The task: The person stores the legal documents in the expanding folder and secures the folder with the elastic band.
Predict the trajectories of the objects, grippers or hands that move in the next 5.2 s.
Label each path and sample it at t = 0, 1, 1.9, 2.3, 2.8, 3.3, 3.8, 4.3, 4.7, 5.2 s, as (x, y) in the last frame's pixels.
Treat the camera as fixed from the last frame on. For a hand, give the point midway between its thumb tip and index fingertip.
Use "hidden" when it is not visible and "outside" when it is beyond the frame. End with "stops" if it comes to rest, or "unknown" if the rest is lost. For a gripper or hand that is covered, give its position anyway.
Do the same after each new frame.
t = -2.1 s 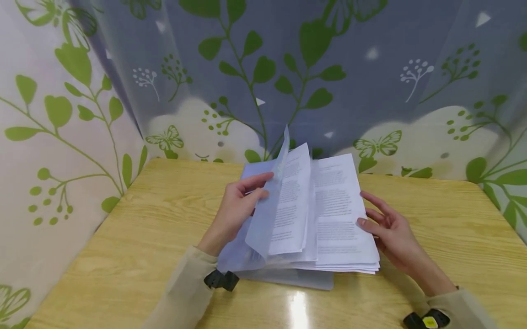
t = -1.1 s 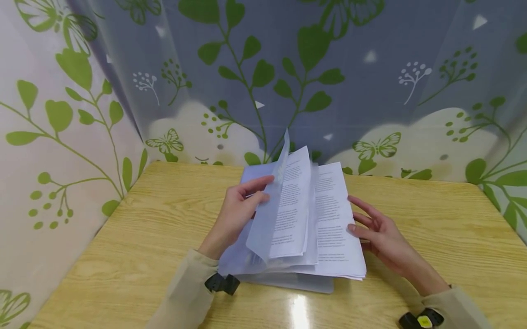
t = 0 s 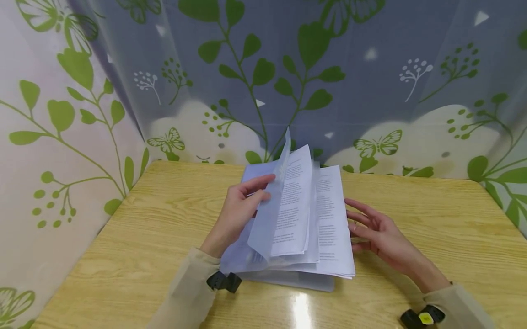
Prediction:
stack of white printed documents: (332, 223) (328, 223) (325, 222) (324, 222) (323, 221) (321, 222) (318, 225) (316, 226) (316, 227) hidden
left hand: (271, 184) (270, 184) (270, 183) (270, 183) (271, 183) (270, 183) (271, 184) (273, 185) (275, 187) (284, 194)
right hand: (343, 210) (333, 208) (328, 207) (326, 207) (323, 205) (321, 204) (319, 205) (319, 206) (319, 209) (324, 212)

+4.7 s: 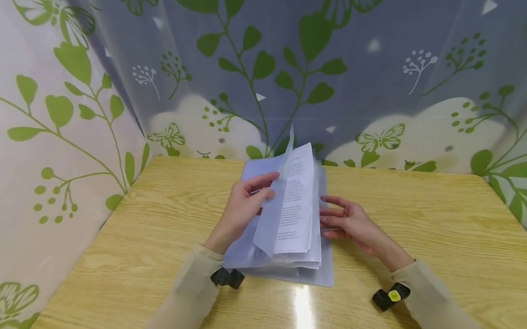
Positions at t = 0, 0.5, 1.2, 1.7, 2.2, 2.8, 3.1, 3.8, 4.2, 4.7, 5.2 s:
thin gray elastic band: hidden (337, 215) (346, 215) (349, 214) (348, 214) (348, 215) (348, 214) (348, 214) (343, 213) (333, 209) (319, 211)
left hand: (276, 183) (284, 190) (295, 199) (303, 206) (308, 211) (318, 218) (318, 221) (297, 224) (287, 222) stops
right hand: (320, 205) (325, 207) (345, 200) (350, 206) (348, 211) (349, 211) (349, 211) (348, 209) (343, 207) (329, 206) (315, 210)

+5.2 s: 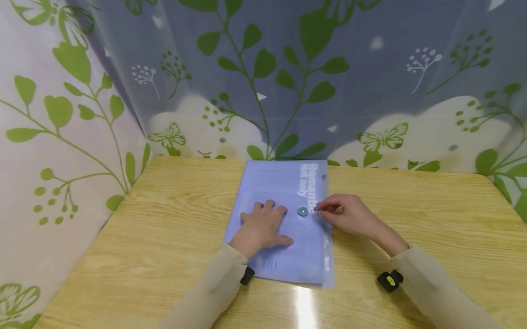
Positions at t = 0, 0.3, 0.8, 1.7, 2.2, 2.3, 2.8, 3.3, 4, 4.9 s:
thin gray elastic band: (321, 211) (317, 212) (317, 214) (319, 210) (315, 213) (314, 213) (313, 211) (311, 211) (307, 210) (307, 208)
left hand: (288, 222) (281, 222) (277, 224) (278, 224) unknown
right hand: (317, 210) (312, 212) (311, 214) (316, 207) (310, 211) (310, 211) (307, 212) (306, 210) (303, 209) (300, 210)

